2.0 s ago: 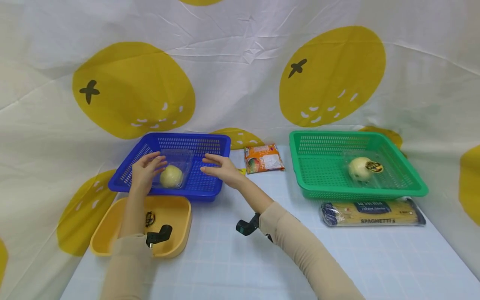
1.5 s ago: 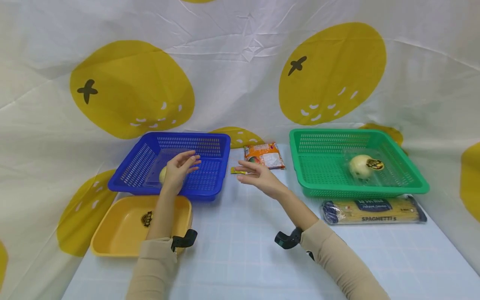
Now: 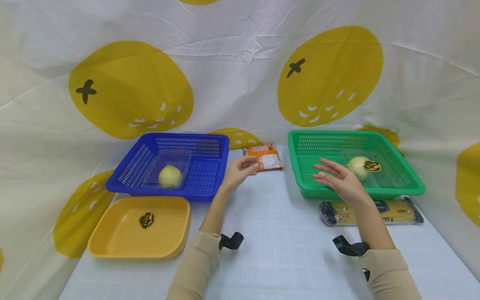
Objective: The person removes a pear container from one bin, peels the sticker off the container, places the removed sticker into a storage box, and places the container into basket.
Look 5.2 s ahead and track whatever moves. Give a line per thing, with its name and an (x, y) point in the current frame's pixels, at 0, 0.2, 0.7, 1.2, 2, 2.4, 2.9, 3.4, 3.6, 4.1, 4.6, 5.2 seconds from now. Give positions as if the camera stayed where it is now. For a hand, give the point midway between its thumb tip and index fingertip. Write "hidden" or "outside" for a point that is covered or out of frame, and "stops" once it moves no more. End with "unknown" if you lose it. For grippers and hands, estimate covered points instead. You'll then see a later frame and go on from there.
clear plastic container with a pear: (365, 170) (365, 170) (365, 170) (365, 170) (354, 168) (337, 167) (335, 166) (335, 166) (335, 164) (338, 159) (334, 156) (321, 162)
round black and yellow sticker: (372, 166) (372, 166) (372, 166) (372, 166) (361, 164) (340, 161) (336, 160) (337, 157) (339, 155) (344, 150) (339, 149) (325, 154)
left hand: (258, 163) (270, 161) (299, 161) (318, 162) (328, 162) (328, 158) (331, 159) (329, 158) (327, 157) (326, 154) (320, 155) (302, 162)
right hand: (322, 166) (333, 163) (362, 153) (381, 152) (379, 155) (362, 156) (352, 161) (356, 156) (360, 154) (368, 152) (365, 153) (349, 162)

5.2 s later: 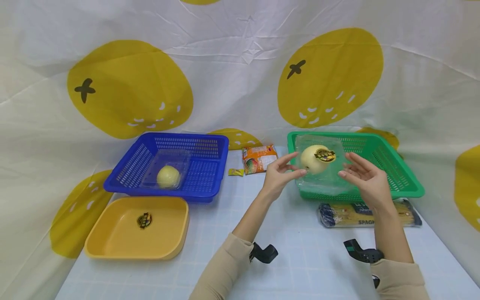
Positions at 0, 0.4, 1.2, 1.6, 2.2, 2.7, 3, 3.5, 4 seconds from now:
clear plastic container with a pear: (322, 163) (310, 173) (286, 182) (274, 192) (266, 202) (263, 207) (262, 209) stops
round black and yellow sticker: (325, 155) (313, 164) (288, 175) (276, 184) (268, 195) (265, 201) (263, 204) stops
left hand: (302, 163) (289, 174) (263, 190) (252, 199) (245, 210) (243, 216) stops
right hand: (349, 163) (336, 172) (309, 186) (296, 196) (286, 207) (282, 212) (280, 215) stops

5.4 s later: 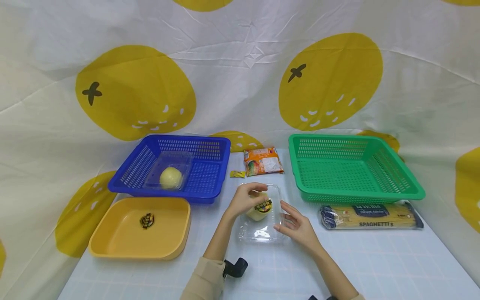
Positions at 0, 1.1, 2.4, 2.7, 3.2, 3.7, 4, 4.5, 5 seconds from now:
left hand: (267, 194) (273, 198) (273, 203) (269, 202) (267, 204) (267, 206) (266, 209) (258, 204) (257, 208)

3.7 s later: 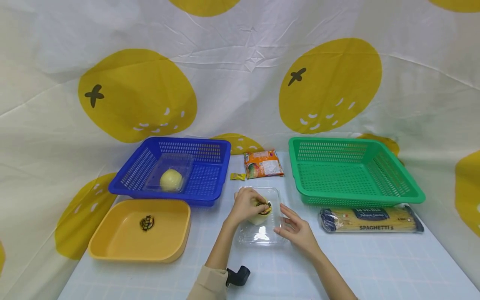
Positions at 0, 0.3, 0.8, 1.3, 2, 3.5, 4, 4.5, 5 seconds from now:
left hand: (267, 208) (266, 211) (259, 206) (257, 211) stops

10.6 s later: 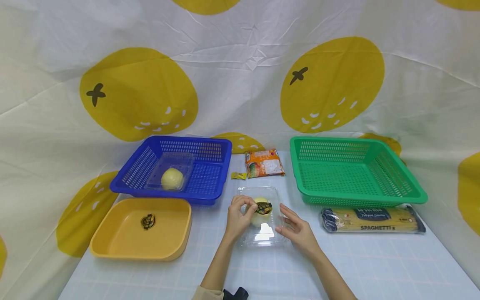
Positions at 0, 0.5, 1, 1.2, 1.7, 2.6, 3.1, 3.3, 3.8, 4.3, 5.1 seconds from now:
round black and yellow sticker: (263, 208) (263, 207) (258, 206) (255, 204) (223, 202) (170, 235) (165, 233) stops
left hand: (255, 208) (254, 208) (250, 207) (247, 206) (214, 207) (161, 235) (160, 233) (160, 230) (159, 218) (177, 212) (233, 215)

